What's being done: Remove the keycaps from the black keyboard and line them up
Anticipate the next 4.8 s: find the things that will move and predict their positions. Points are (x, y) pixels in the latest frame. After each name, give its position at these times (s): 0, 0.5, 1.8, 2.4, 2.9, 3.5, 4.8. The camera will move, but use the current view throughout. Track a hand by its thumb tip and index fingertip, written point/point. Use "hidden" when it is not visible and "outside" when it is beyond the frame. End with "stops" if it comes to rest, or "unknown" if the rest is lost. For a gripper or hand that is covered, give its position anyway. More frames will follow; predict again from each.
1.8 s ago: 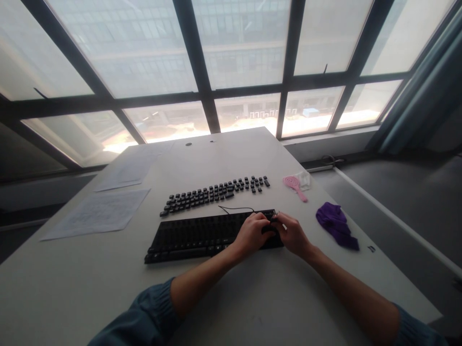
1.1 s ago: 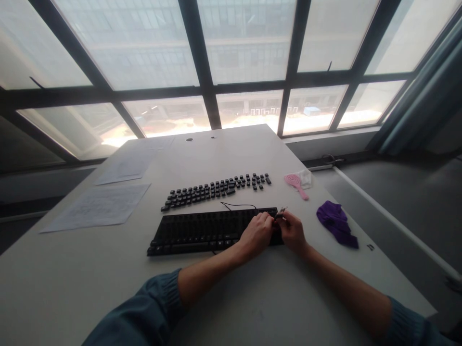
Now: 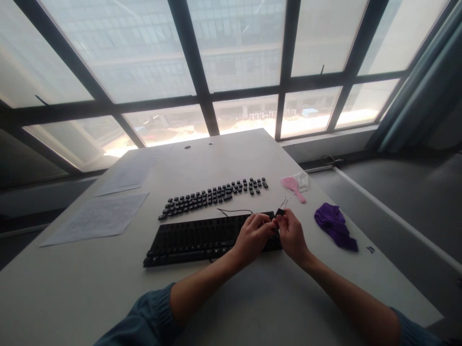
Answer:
keycap puller: (280, 211) (284, 209) (285, 208) (292, 203) (290, 206) (281, 211) (280, 213)
small black keycap: (274, 223) (263, 185) (254, 191) stops
left hand: (272, 231)/(276, 229) (265, 188)/(264, 187) (257, 190)/(257, 189) (272, 218)/(270, 217) (283, 252)/(281, 236) (281, 249)/(280, 238) (285, 253)/(279, 238)
right hand: (278, 216)/(279, 222) (282, 211)/(281, 217) (283, 211)/(282, 217) (291, 204)/(288, 209) (288, 207)/(286, 213) (280, 213)/(279, 218) (280, 215)/(278, 219)

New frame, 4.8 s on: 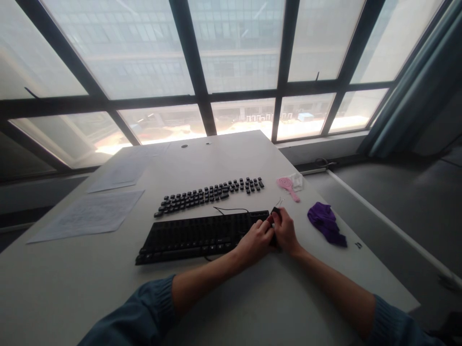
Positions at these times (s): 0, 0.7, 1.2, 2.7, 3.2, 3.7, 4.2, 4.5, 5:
long black keycap: hidden hidden hidden (266, 216) (266, 188) stops
left hand: (279, 249)/(274, 235) (272, 238)/(272, 233) (272, 239)/(273, 232) (267, 229)/(268, 218) (272, 193)/(266, 188) (271, 192)/(264, 188) (268, 187)/(263, 188) (265, 190)/(262, 195) (257, 195)/(262, 197)

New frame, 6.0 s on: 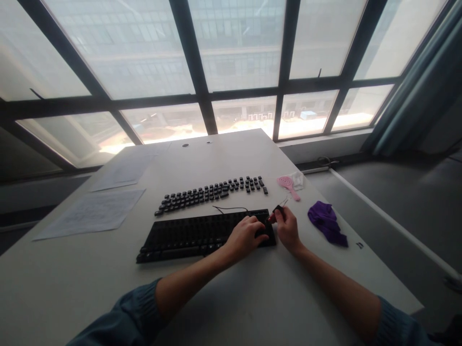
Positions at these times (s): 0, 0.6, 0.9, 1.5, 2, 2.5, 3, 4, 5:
keycap puller: (279, 209) (275, 213) (271, 217) (269, 222) (269, 226) (271, 223) (272, 222) (277, 214) (282, 209)
small black keycap: hidden hidden hidden hidden hidden hidden hidden (269, 225) (260, 191)
left hand: (267, 239)/(265, 232) (267, 241)/(266, 233) (267, 242)/(263, 234) (267, 242)/(265, 235) (268, 238)/(266, 235) (267, 236)/(267, 236) (268, 236)/(266, 235) (270, 237)/(271, 231) (261, 192)/(260, 192)
right hand: (276, 209)/(275, 215) (273, 216)/(272, 221) (269, 221)/(269, 226) (266, 229)/(266, 230) (264, 230)/(264, 235) (265, 228)/(266, 233) (267, 227)/(268, 231) (270, 219)/(271, 227) (275, 213)/(273, 221)

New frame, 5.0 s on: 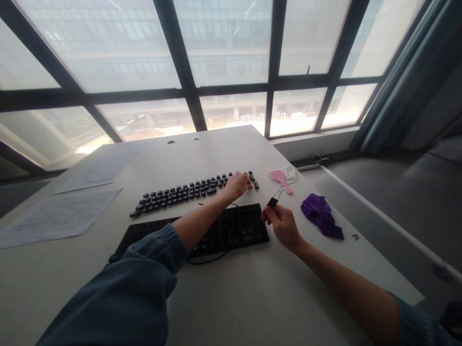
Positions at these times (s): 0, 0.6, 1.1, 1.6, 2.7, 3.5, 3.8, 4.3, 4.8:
keycap puller: (273, 203) (272, 204) (268, 206) (268, 206) (261, 223) (260, 227) (261, 229) (263, 222) (267, 216)
left hand: (251, 187)/(250, 187) (250, 187)/(247, 189) (251, 190)/(246, 190) (249, 187)/(244, 191) (254, 245)/(254, 235) (259, 244)/(256, 238) (259, 243)/(256, 239) (259, 242)/(257, 236) (257, 237)/(258, 227)
right hand: (265, 207)/(263, 216) (263, 210)/(264, 207) (260, 212)/(262, 213) (263, 210)/(262, 215) (258, 228)/(259, 234) (256, 232)/(258, 238) (255, 234)/(258, 240) (257, 228)/(260, 234) (259, 222)/(259, 228)

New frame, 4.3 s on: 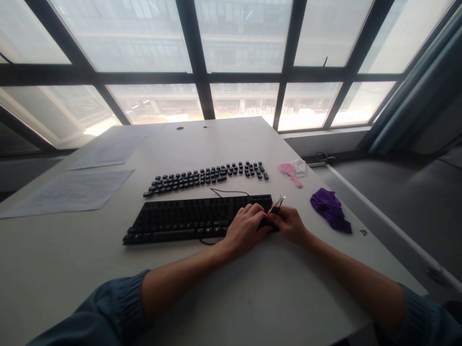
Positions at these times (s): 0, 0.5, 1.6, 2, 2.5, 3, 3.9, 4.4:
keycap puller: (275, 210) (279, 203) (289, 195) (290, 195) (287, 195) (283, 200) (268, 205) (273, 203)
small black keycap: hidden (270, 212) (262, 180) stops
left hand: (269, 228)/(267, 223) (268, 223)/(270, 213) (262, 181)/(263, 180) (263, 181)/(262, 180) (251, 173)/(250, 177) (261, 225)/(261, 218) stops
right hand: (270, 214)/(271, 221) (272, 209)/(271, 215) (282, 197)/(279, 208) (281, 197)/(279, 207) (279, 199)/(279, 199) (276, 203)/(274, 205) (266, 210)/(264, 214) (268, 208)/(266, 212)

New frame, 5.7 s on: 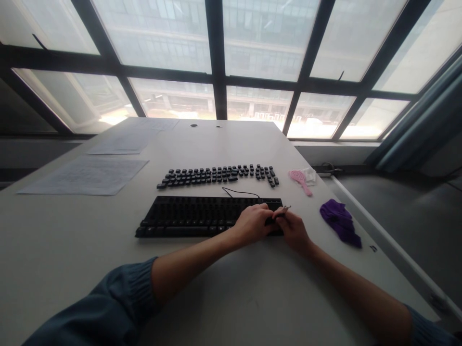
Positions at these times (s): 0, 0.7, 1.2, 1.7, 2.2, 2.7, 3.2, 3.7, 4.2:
keycap puller: (282, 211) (287, 210) (298, 211) (305, 208) (303, 206) (303, 206) (284, 205) (280, 203) (271, 207)
small black keycap: hidden (274, 219) (275, 218) (268, 197) (264, 180) stops
left hand: (276, 227)/(273, 224) (275, 223)/(274, 219) (278, 223)/(282, 218) (271, 198)/(270, 193) (268, 180)/(266, 180) (270, 178)/(266, 180) (263, 210)/(266, 212) (263, 214)/(266, 217) (263, 214)/(264, 218)
right hand: (278, 217)/(274, 221) (283, 214)/(279, 217) (290, 214)/(284, 216) (297, 212)/(289, 214) (296, 210)/(288, 214) (297, 209)/(288, 211) (279, 210)/(275, 212) (276, 208)/(273, 213) (269, 213)/(268, 219)

